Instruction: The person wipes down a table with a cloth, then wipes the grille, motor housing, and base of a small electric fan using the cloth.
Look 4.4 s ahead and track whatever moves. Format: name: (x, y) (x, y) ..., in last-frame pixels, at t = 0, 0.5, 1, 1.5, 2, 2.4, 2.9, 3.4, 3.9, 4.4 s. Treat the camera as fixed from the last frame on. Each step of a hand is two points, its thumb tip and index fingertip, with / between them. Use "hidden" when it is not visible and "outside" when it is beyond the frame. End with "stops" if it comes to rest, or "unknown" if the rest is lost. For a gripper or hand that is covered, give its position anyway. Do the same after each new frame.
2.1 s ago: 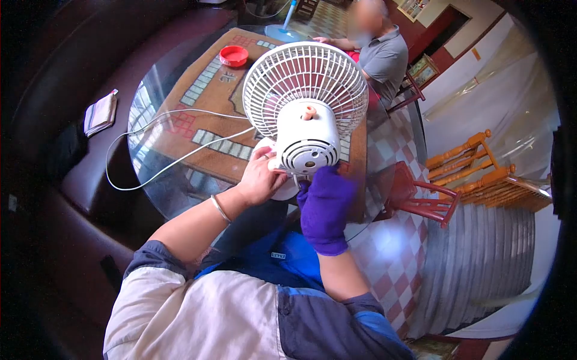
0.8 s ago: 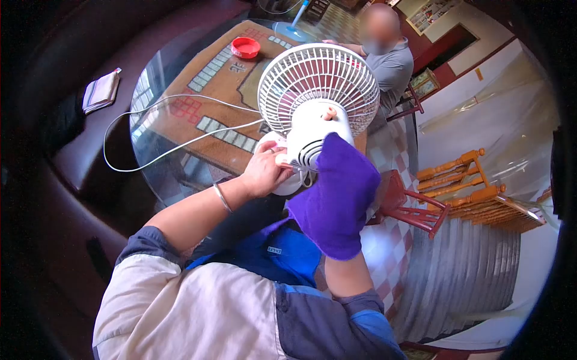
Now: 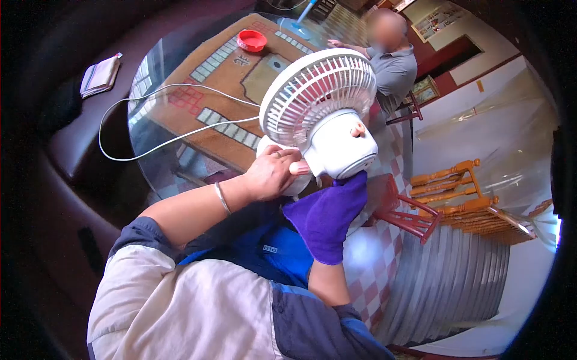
purple cloth: (329, 216) (337, 215) (341, 224) (204, 253) (191, 190) (228, 172) (222, 163) (263, 188) (263, 195) (275, 181)
left hand: (297, 177)/(299, 165) (295, 176)/(299, 165) (260, 203)/(269, 199) (233, 211)/(245, 195) (228, 151)/(228, 132) (261, 133)/(270, 99) (267, 106)/(266, 98) (313, 169)/(317, 131) (301, 168)/(310, 137) (324, 153)/(338, 128)
right hand: (306, 189)/(341, 174) (316, 196)/(336, 184) (288, 238)/(286, 216) (299, 223)/(295, 205) (381, 198)/(391, 165) (341, 199)/(383, 160) (337, 192)/(375, 158) (310, 189)/(389, 162) (313, 166)/(379, 154) (313, 165)/(381, 156)

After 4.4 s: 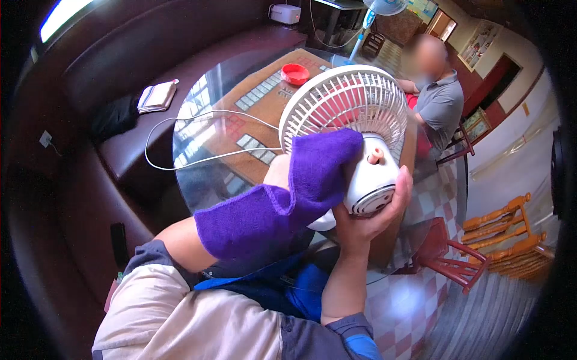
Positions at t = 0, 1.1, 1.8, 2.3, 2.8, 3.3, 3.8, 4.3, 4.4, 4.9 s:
purple cloth: (284, 198) (273, 224) (285, 178) (276, 209) (272, 234) (264, 238) (277, 231) (280, 230) (282, 232) (280, 236)
small white electric fan: (348, 141) (348, 141) (350, 140) (348, 142) (345, 143) (340, 150) stops
left hand: (340, 173)/(353, 144) (322, 200)/(329, 168) (351, 158)/(365, 143) (325, 183)/(340, 150) (336, 213)/(332, 176) (308, 215)/(314, 193) (330, 206)/(333, 185) (324, 213)/(329, 182) (324, 215)/(328, 186) (317, 224)/(327, 184)
right hand: (332, 188)/(404, 175) (334, 190)/(403, 173) (329, 186)/(398, 172) (332, 189)/(400, 173) (327, 197)/(408, 175) (391, 200)/(393, 190) (374, 210)/(394, 194) (338, 185)/(395, 152) (347, 184)/(393, 155) (348, 186)/(394, 158)

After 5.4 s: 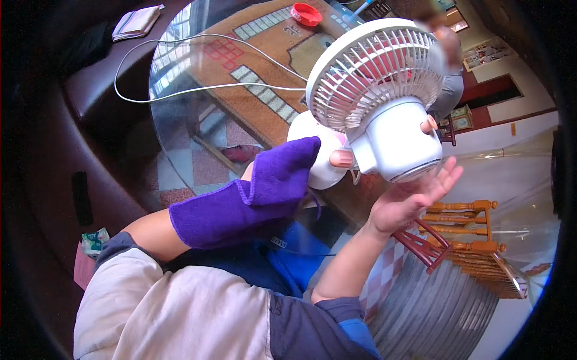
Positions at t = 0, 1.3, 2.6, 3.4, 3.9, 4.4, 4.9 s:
purple cloth: (257, 193) (289, 188) (280, 189) (287, 178) (269, 185) (271, 193) (262, 188)
left hand: (307, 177)/(316, 146) (338, 176)/(341, 163) (334, 179)/(337, 162) (340, 159)/(346, 151) (319, 169)/(325, 158) (307, 183)/(325, 159) (298, 184)/(313, 156)
right hand: (423, 194)/(451, 160) (399, 167)/(393, 154) (393, 163)/(386, 153) (388, 159)/(380, 150) (384, 158)/(377, 151) (385, 159)/(375, 150) (376, 160)/(374, 151)

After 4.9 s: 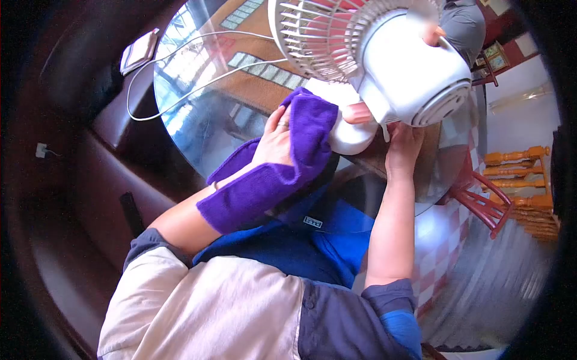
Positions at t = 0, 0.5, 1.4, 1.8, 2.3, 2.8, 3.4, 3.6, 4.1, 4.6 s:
purple cloth: (279, 166) (287, 143) (291, 202) (284, 157) (291, 136) (224, 110) (223, 118) (231, 136) (259, 76) (250, 2)
small white electric fan: (370, 58) (370, 58) (370, 58) (370, 58) (370, 58) (370, 58) (370, 58) (370, 58) (370, 58) (382, 33)
left hand: (320, 154)/(327, 119) (336, 127)/(349, 93) (300, 206)/(322, 172) (338, 157)/(345, 115) (335, 128)/(340, 93) (252, 102)/(258, 60) (260, 132)/(263, 100) (268, 124)/(273, 99) (297, 57)/(298, 31) outside
right hand: (407, 109)/(404, 100) (399, 118)/(406, 110) (395, 114)/(399, 106) (401, 112)/(401, 98) (400, 115)/(402, 99) (390, 117)/(392, 100) (391, 112)/(386, 104) (392, 111)/(385, 104) (389, 113)/(388, 100) (384, 113)/(385, 101)

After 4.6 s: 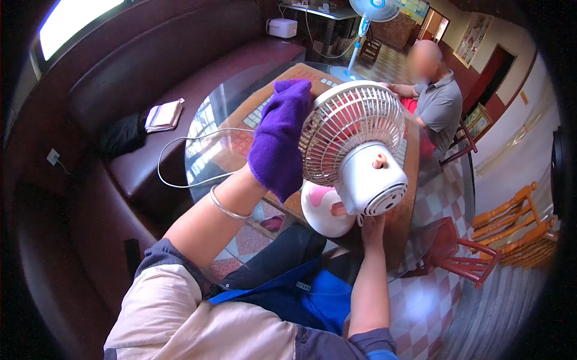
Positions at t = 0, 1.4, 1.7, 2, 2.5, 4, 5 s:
purple cloth: (279, 137) (289, 135) (285, 140) (293, 135) (291, 130) (307, 114) (312, 112)
left hand: (312, 132)/(312, 95) (311, 118)/(309, 110) (310, 116)/(312, 100) (315, 114)/(317, 97) (311, 112)/(314, 99) (333, 105)/(330, 97) (341, 101)/(337, 92)
right hand: (361, 204)/(364, 194) (363, 202)/(359, 195) (363, 202)/(356, 200) (363, 202)/(355, 202) (363, 202)/(354, 201) (363, 201)/(354, 199) (363, 202)/(356, 194)

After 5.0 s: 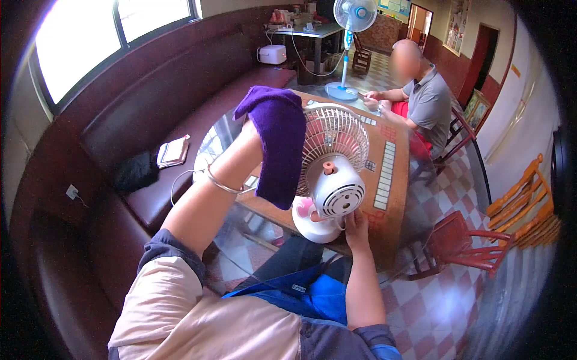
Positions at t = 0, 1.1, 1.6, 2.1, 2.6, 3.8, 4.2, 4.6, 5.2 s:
purple cloth: (277, 139) (278, 140) (283, 138) (288, 137) (266, 187) (280, 220) (296, 200) (295, 213) (290, 201)
small white electric fan: (327, 166) (328, 166) (329, 167) (330, 167) (321, 167) (309, 168) stops
left hand: (298, 126)/(296, 119) (297, 120)/(298, 111) (302, 122)/(302, 115) (313, 119)/(315, 110) (298, 175)/(297, 158) (308, 214)/(307, 203) (317, 199)/(323, 182) (316, 216)/(324, 194) (314, 199)/(325, 178)
right hand: (347, 208)/(342, 203) (347, 208)/(342, 203) (347, 206)/(340, 205) (347, 207)/(339, 208) (348, 207)/(343, 206) (332, 211)/(379, 167) (316, 196)/(350, 163) (322, 197)/(348, 163) (324, 201)/(344, 165)

